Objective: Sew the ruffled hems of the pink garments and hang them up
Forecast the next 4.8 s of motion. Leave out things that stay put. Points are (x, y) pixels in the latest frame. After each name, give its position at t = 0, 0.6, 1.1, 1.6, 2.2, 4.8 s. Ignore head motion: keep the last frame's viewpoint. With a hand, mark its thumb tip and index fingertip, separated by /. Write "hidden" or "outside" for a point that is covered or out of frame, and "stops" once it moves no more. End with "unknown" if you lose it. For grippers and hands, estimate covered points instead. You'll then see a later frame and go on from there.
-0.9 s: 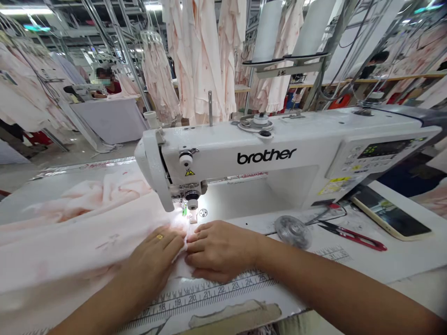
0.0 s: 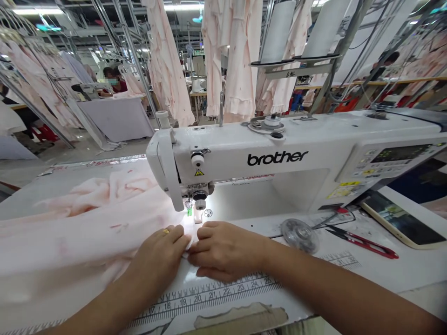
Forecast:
pink floral garment: (98, 231) (98, 225) (99, 227) (98, 223) (105, 215) hidden
left hand: (178, 244)/(185, 250) (177, 238)/(180, 242) (186, 241)/(185, 250) (185, 243)/(194, 240) (174, 236)/(189, 222) (122, 293)/(90, 249)
right hand: (197, 275)/(196, 264) (196, 253)/(192, 242) (197, 256)/(204, 252) (199, 242)/(196, 238) (195, 247)/(194, 223) unknown

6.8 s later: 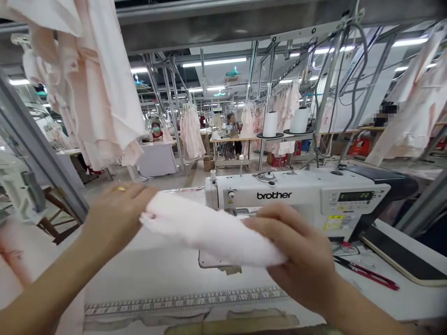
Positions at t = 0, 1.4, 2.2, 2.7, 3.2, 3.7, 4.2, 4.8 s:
small pink ruffled fabric piece: (210, 233) (184, 253) (185, 243) (185, 242) (180, 244) (181, 241) stops
left hand: (147, 200)/(152, 192) (196, 258)/(207, 237) (206, 245)/(220, 235) (206, 243)/(219, 234) (207, 236)/(218, 233) (208, 245)/(223, 242) (209, 242)/(218, 240) (214, 230)/(214, 238)
right hand: (256, 233)/(241, 229) (218, 278)/(210, 261) (222, 265)/(223, 252) (222, 263)/(225, 251) (223, 253)/(224, 246) (223, 258)/(223, 250) (223, 250)/(220, 239) (220, 241)/(223, 241)

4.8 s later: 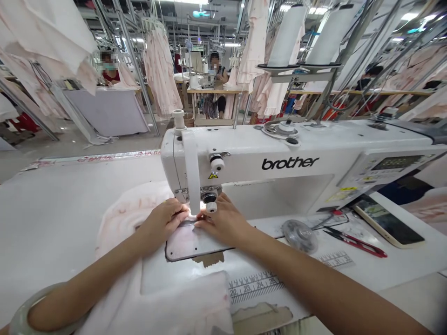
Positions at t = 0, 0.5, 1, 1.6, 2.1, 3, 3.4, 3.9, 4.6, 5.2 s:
small pink ruffled fabric piece: (129, 233) (127, 235) (125, 235) (129, 232) (124, 232) (128, 231) (126, 234) (101, 256) (112, 255) (111, 263)
left hand: (187, 210)/(187, 219) (185, 220)/(188, 224) (184, 223)/(191, 226) (185, 221)/(190, 222) (184, 222)/(191, 224) (176, 220)/(192, 214) (176, 220)/(194, 214) (150, 205)/(155, 196) (183, 226)/(182, 230) (171, 250)/(196, 235)
right hand: (196, 223)/(199, 222) (195, 217)/(205, 224) (196, 223)/(202, 226) (190, 228)/(196, 221) (201, 217)/(201, 226) (201, 236)/(202, 224) (202, 231)/(202, 225) (195, 248)/(191, 236) (197, 264)/(195, 255) (194, 255)/(194, 240)

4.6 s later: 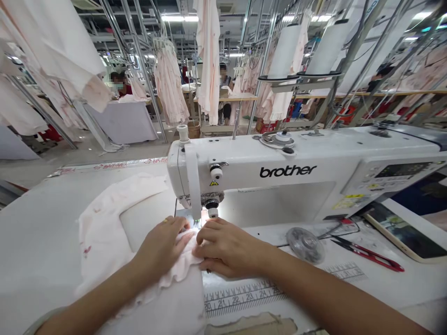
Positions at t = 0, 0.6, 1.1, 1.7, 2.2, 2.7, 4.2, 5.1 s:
small pink ruffled fabric piece: (122, 256) (122, 263) (127, 247) (130, 237) (129, 231) (129, 230) (140, 288) (148, 271)
left hand: (187, 231)/(186, 235) (175, 254)/(199, 240) (181, 236)/(201, 229) (184, 235)/(202, 226) (182, 228)/(200, 226) (180, 231)/(199, 228) unknown
right hand: (200, 268)/(198, 260) (198, 260)/(197, 245) (198, 244)/(202, 233) (202, 248)/(200, 233) (202, 246)/(200, 230) (202, 246)/(203, 232) (191, 307)/(182, 276) (198, 248)/(197, 236)

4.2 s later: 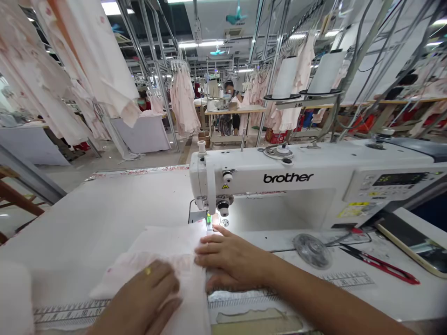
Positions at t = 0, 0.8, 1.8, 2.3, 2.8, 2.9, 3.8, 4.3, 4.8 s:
small pink ruffled fabric piece: (164, 270) (169, 260) (173, 270) (156, 284) hidden hidden hidden hidden hidden
pink floral garment: hidden hidden outside outside (46, 322) (34, 330) (124, 274) (141, 256) (153, 247)
right hand: (205, 290)/(197, 265) (210, 243)/(210, 234) (210, 249)/(205, 241) (189, 302)/(177, 268) (163, 312)/(166, 276) (169, 301)/(171, 266) (205, 308)/(208, 245) (209, 251)/(213, 255) (210, 244)/(210, 243)

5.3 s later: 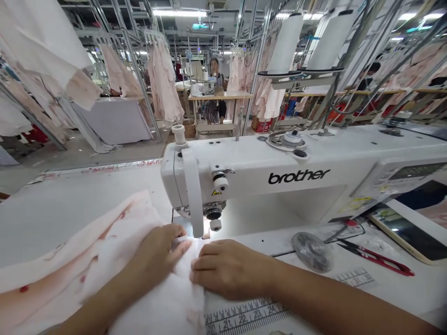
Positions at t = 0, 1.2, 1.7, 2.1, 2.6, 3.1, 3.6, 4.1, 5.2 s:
pink floral garment: (115, 270) (106, 275) (115, 276) (116, 278) (113, 284) (110, 282) (114, 283) (113, 278) (107, 273)
left hand: (187, 238)/(183, 245) (185, 228)/(187, 236) (180, 229)/(180, 239) (187, 285)/(193, 255) (168, 269)/(175, 262) (184, 267)/(201, 263) (186, 310)/(198, 270) (177, 247)/(178, 245) (186, 256)/(196, 260)
right hand: (201, 276)/(200, 280) (201, 260)/(202, 253) (202, 255)/(202, 246) (205, 270)/(215, 255) (200, 323)/(206, 319) (203, 291)/(212, 295) (202, 315)/(212, 314) (201, 305)/(213, 293) (207, 270)/(213, 275)

